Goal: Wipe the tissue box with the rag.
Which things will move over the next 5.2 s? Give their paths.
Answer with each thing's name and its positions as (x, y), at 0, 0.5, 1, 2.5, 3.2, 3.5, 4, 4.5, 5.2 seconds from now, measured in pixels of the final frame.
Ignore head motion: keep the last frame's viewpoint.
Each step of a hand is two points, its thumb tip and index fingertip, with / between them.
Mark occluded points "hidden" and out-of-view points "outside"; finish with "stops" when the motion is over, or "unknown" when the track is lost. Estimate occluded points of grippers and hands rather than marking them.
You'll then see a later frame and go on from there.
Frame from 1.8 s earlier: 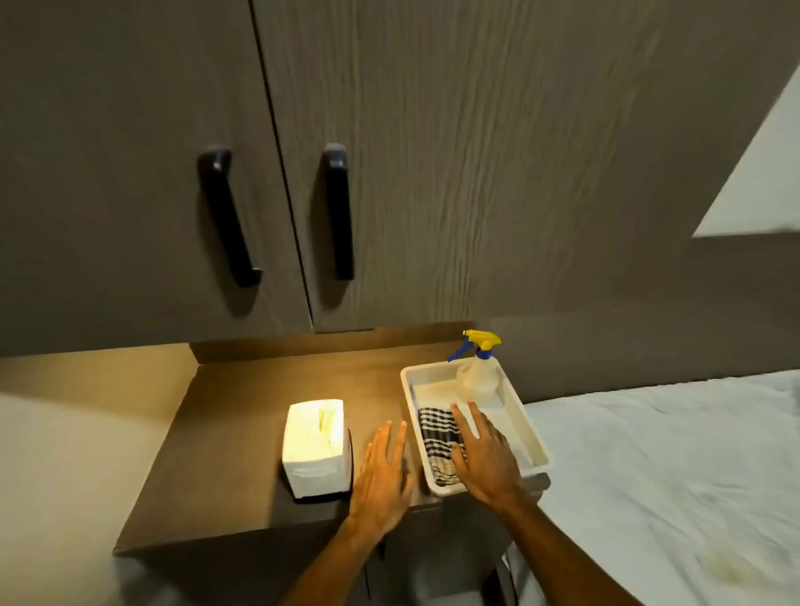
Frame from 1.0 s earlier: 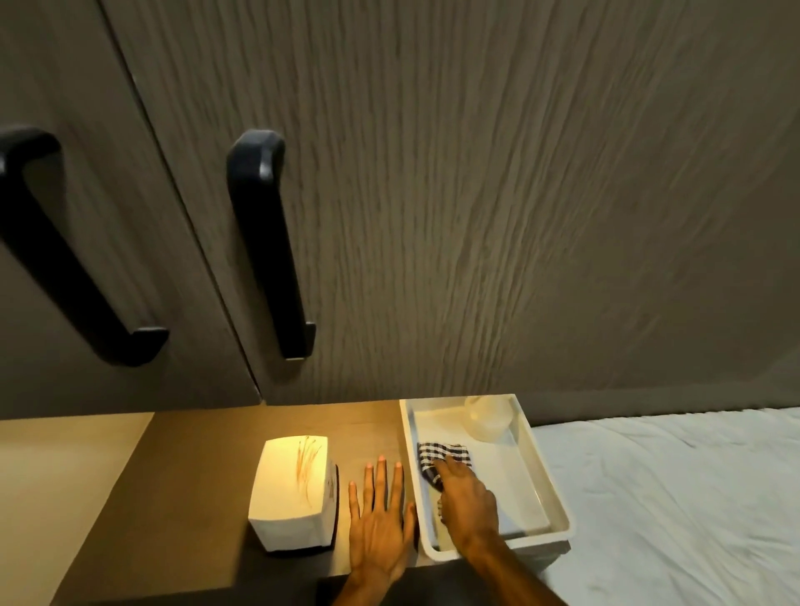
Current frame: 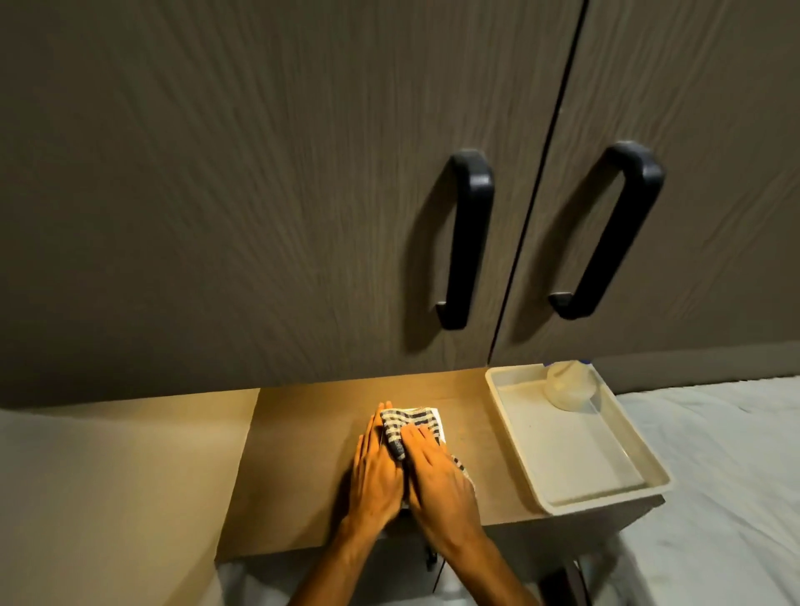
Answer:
black and white checkered rag: (419, 440) (417, 441) (419, 433) (413, 422) (435, 419) (421, 411) (427, 414) (426, 412) (444, 471)
left hand: (408, 444)/(389, 409) (401, 443)/(382, 410) (407, 448)/(384, 413) (409, 456)/(388, 420) (405, 446)/(385, 416) (401, 446)/(383, 416) (399, 442)/(383, 414) (398, 437)/(385, 408) (429, 414)/(418, 394)
right hand: (396, 465)/(406, 424) (399, 473)/(414, 426) (402, 459)/(414, 413) (401, 442)/(409, 401) (424, 443)/(437, 413) (412, 421)/(417, 387) (420, 420)/(429, 389) (429, 406)/(428, 386) (463, 451)/(452, 439)

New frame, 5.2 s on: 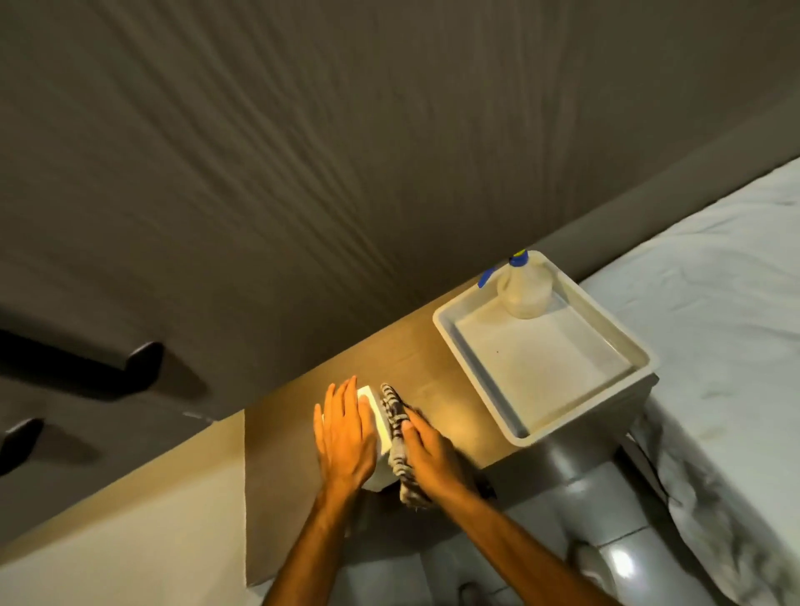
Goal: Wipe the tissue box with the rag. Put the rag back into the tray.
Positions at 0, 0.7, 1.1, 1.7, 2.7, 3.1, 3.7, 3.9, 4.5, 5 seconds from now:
black and white checkered rag: (400, 446) (374, 405) (382, 425) (368, 409) (388, 431) (396, 426) (382, 429) (390, 412) (507, 343) (506, 393)
left hand: (360, 400)/(352, 380) (373, 406)/(355, 380) (373, 400)/(354, 378) (381, 407)/(357, 382) (370, 401)/(352, 378) (362, 399)/(350, 377) (372, 400)/(353, 377) (362, 398)/(350, 378) (447, 409)/(443, 370) (477, 420)/(448, 396)
right hand: (408, 421)/(403, 408) (379, 389)/(371, 379) (389, 413)/(386, 399) (376, 398)/(370, 381) (394, 421)/(392, 403) (400, 423)/(396, 410) (381, 414)/(384, 397) (391, 391)/(386, 387) (504, 329)/(500, 317) (501, 399)/(488, 368)

